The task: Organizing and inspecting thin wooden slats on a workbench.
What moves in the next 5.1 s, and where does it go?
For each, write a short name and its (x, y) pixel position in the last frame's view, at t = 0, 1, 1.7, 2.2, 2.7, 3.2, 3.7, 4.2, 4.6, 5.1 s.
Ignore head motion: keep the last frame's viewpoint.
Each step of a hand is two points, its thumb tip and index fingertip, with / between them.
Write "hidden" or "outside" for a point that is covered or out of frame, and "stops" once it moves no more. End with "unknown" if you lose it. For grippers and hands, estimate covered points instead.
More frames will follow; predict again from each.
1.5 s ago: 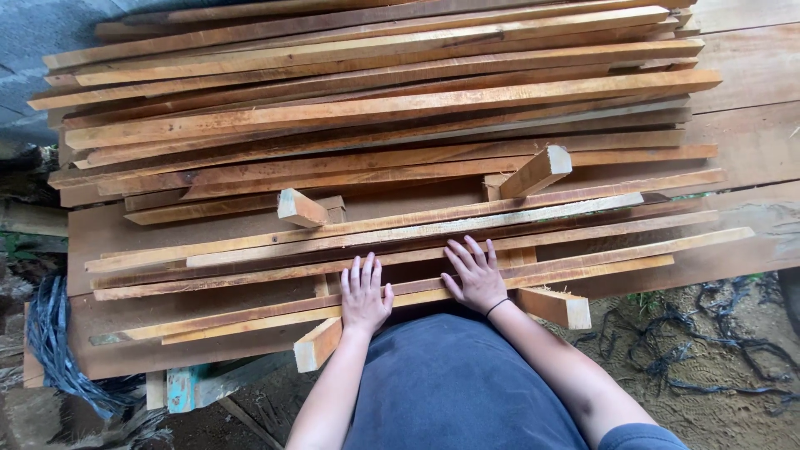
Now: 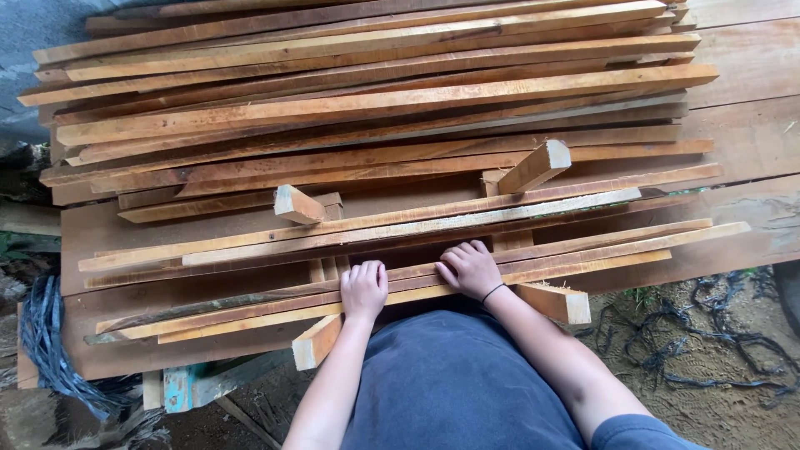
short pale wooden slat: (412, 229) (412, 229) (412, 229) (412, 229) (412, 229) (412, 229) (412, 229) (412, 229) (422, 235) (434, 301)
dark reddish wooden slat: (399, 247) (402, 256) (410, 261) (409, 262) (408, 263) (404, 262) (405, 263) (411, 261) stops
left hand: (383, 267)/(381, 267) (385, 270)/(370, 250) (388, 270)/(379, 256) (387, 269)/(377, 255) (394, 270)/(383, 257) (390, 269)/(373, 252) (384, 261)/(376, 261) (397, 257)/(385, 232) (388, 250)/(386, 234) (398, 321)/(398, 305)
right hand: (439, 263)/(444, 259) (437, 264)/(443, 238) (438, 262)/(440, 247) (435, 261)/(440, 247) (436, 263)/(442, 248) (433, 262)/(445, 248) (434, 253)/(448, 253) (437, 251)/(441, 227) (447, 239)/(445, 227) (472, 304)/(468, 287)

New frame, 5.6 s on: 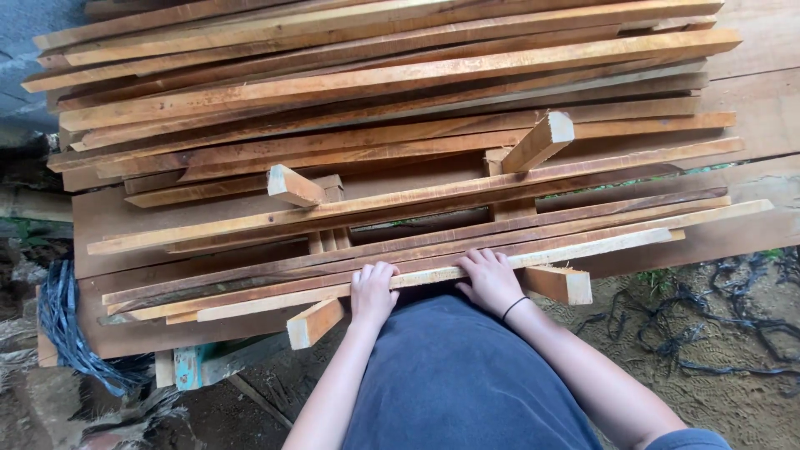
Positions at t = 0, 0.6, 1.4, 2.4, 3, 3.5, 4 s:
medium orange-brown wooden slat: (422, 211) (422, 211) (418, 220) (417, 229) (420, 237) (422, 250) (420, 259)
left hand: (397, 291)/(397, 277) (409, 274)/(394, 267) (398, 251)/(376, 222) (393, 252)/(375, 232) (395, 247)/(379, 232) (393, 247)/(387, 248) (395, 251)/(388, 257)
right hand: (463, 287)/(461, 266) (439, 267)/(449, 258) (424, 244)/(440, 209) (428, 236)/(441, 212) (436, 232)/(443, 228) (437, 243)/(446, 239) (438, 247)/(452, 253)

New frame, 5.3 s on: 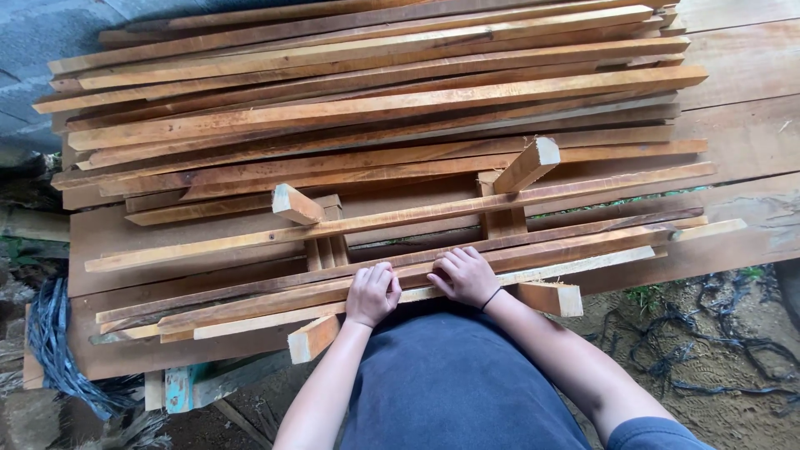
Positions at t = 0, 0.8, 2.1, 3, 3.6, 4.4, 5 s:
long tan and reddish wooden slat: (401, 217) (401, 217) (401, 217) (401, 217) (401, 217) (410, 230) (410, 246)
left hand: (397, 277)/(390, 282) (401, 274)/(393, 278) (397, 273)/(389, 279) (387, 253)/(379, 276) (389, 254)/(382, 263) (389, 253)/(384, 252) (389, 256)/(378, 247)
right hand: (430, 274)/(436, 268) (423, 267)/(442, 270) (417, 291)/(430, 266) (432, 261)/(444, 267) (425, 246)/(437, 208) (427, 246)/(434, 218) (427, 247)/(438, 236)

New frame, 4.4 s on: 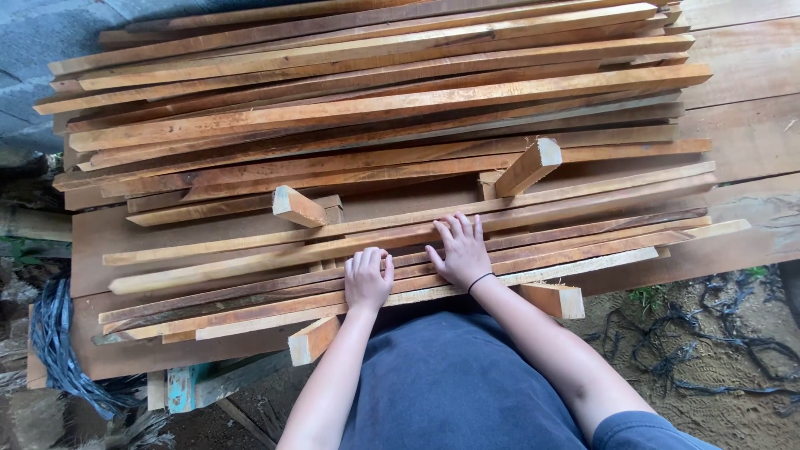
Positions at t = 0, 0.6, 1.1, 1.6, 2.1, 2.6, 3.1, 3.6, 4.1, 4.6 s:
long tan and reddish wooden slat: (411, 234) (411, 250) (417, 245) (433, 245) (402, 258) (415, 268) stops
left hand: (390, 257)/(385, 256) (390, 260)/(379, 251) (396, 262)/(377, 243) (398, 259)/(376, 242) (396, 260)/(382, 249) (388, 260)/(382, 270) (394, 265)/(391, 271) (387, 253)/(380, 273) stops
right hand: (428, 250)/(435, 222) (428, 251)/(439, 240) (419, 249)/(436, 236) (421, 247)/(435, 231) (424, 258)/(442, 242) (427, 262)/(440, 257) (428, 265)/(436, 262) (430, 246)/(443, 257) (428, 243)/(436, 247) (427, 243)/(439, 253)

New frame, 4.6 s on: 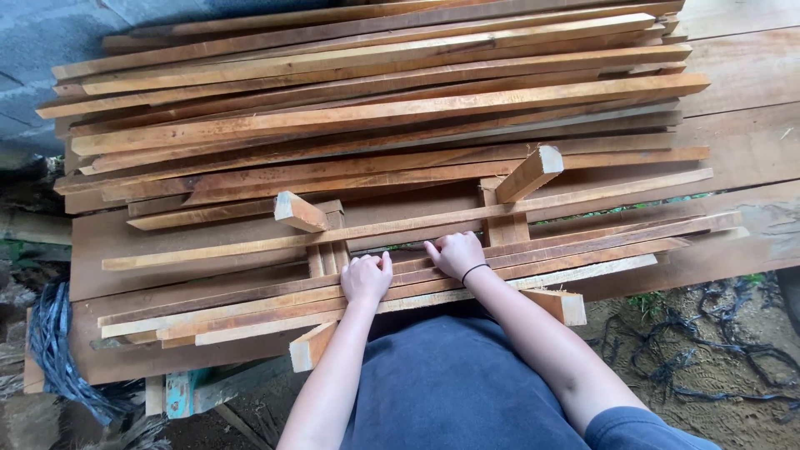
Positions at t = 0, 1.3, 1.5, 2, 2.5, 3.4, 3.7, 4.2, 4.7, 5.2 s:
short pale wooden slat: (428, 299) (428, 299) (428, 299) (428, 299) (428, 299) (428, 299) (427, 299) (431, 298) (418, 253) (424, 251)
long slat with gray bark tip: hidden hidden hidden hidden hidden hidden (423, 288) (428, 287) (417, 242) (426, 243)
brown bark-edged wooden slat: hidden hidden hidden hidden hidden hidden (412, 282) (418, 281) (406, 238) (415, 239)
dark reddish wooden slat: hidden hidden hidden hidden hidden hidden (409, 273) (413, 272) (402, 230) (411, 231)
medium orange-brown wooden slat: (422, 289) (422, 289) (422, 289) (422, 289) (422, 289) (422, 289) (424, 288) (428, 287) (417, 242) (425, 241)
long tan and reddish wooden slat: (418, 275) (418, 275) (418, 275) (418, 275) (418, 275) (418, 275) (421, 277) (427, 276) (416, 231) (425, 230)
long light tan wooden slat: (408, 224) (412, 249) (412, 255) (424, 252) (417, 253) (419, 266) (419, 266) (425, 263) (414, 219) (423, 218)
left hand: (386, 255)/(383, 271) (388, 256)/(373, 243) (386, 256)/(373, 250) (383, 258)/(374, 260) (384, 254)/(372, 255) (380, 267)/(377, 269) (411, 308)/(383, 267) (383, 312)/(390, 269) (376, 277)/(362, 230) (380, 279)/(374, 238)
right hand: (427, 247)/(440, 257) (421, 250)/(432, 236) (419, 250)/(432, 237) (422, 250)/(437, 245) (423, 251)/(433, 242) (426, 262)/(428, 247) (420, 308)/(424, 251) (452, 299)/(428, 250) (442, 263)/(430, 211) (443, 262)/(431, 214)

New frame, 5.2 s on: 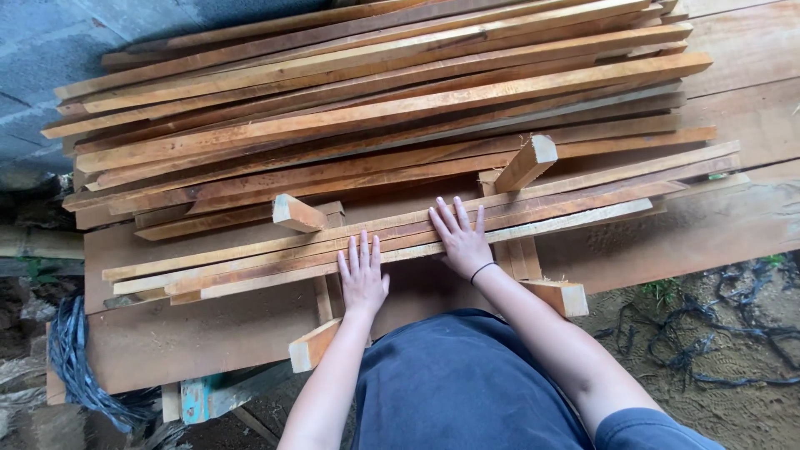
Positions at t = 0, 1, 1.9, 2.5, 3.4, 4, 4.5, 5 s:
short pale wooden slat: (426, 249) (434, 274) (431, 287) (425, 296) stops
golden-orange wooden slat: hidden hidden hidden hidden (417, 255) (421, 263) (422, 269) (420, 271)
left hand: (384, 277)/(375, 238) (398, 298)/(382, 280) (400, 303)/(387, 290) (392, 311)/(382, 304) (385, 290)/(380, 264) (390, 287)/(378, 265) (392, 284)/(376, 264) (394, 286)/(375, 270)
right hand: (446, 258)/(431, 211) (448, 280)/(454, 268) (450, 296)/(451, 275) (441, 303)/(443, 289) (448, 265)/(451, 252) stops

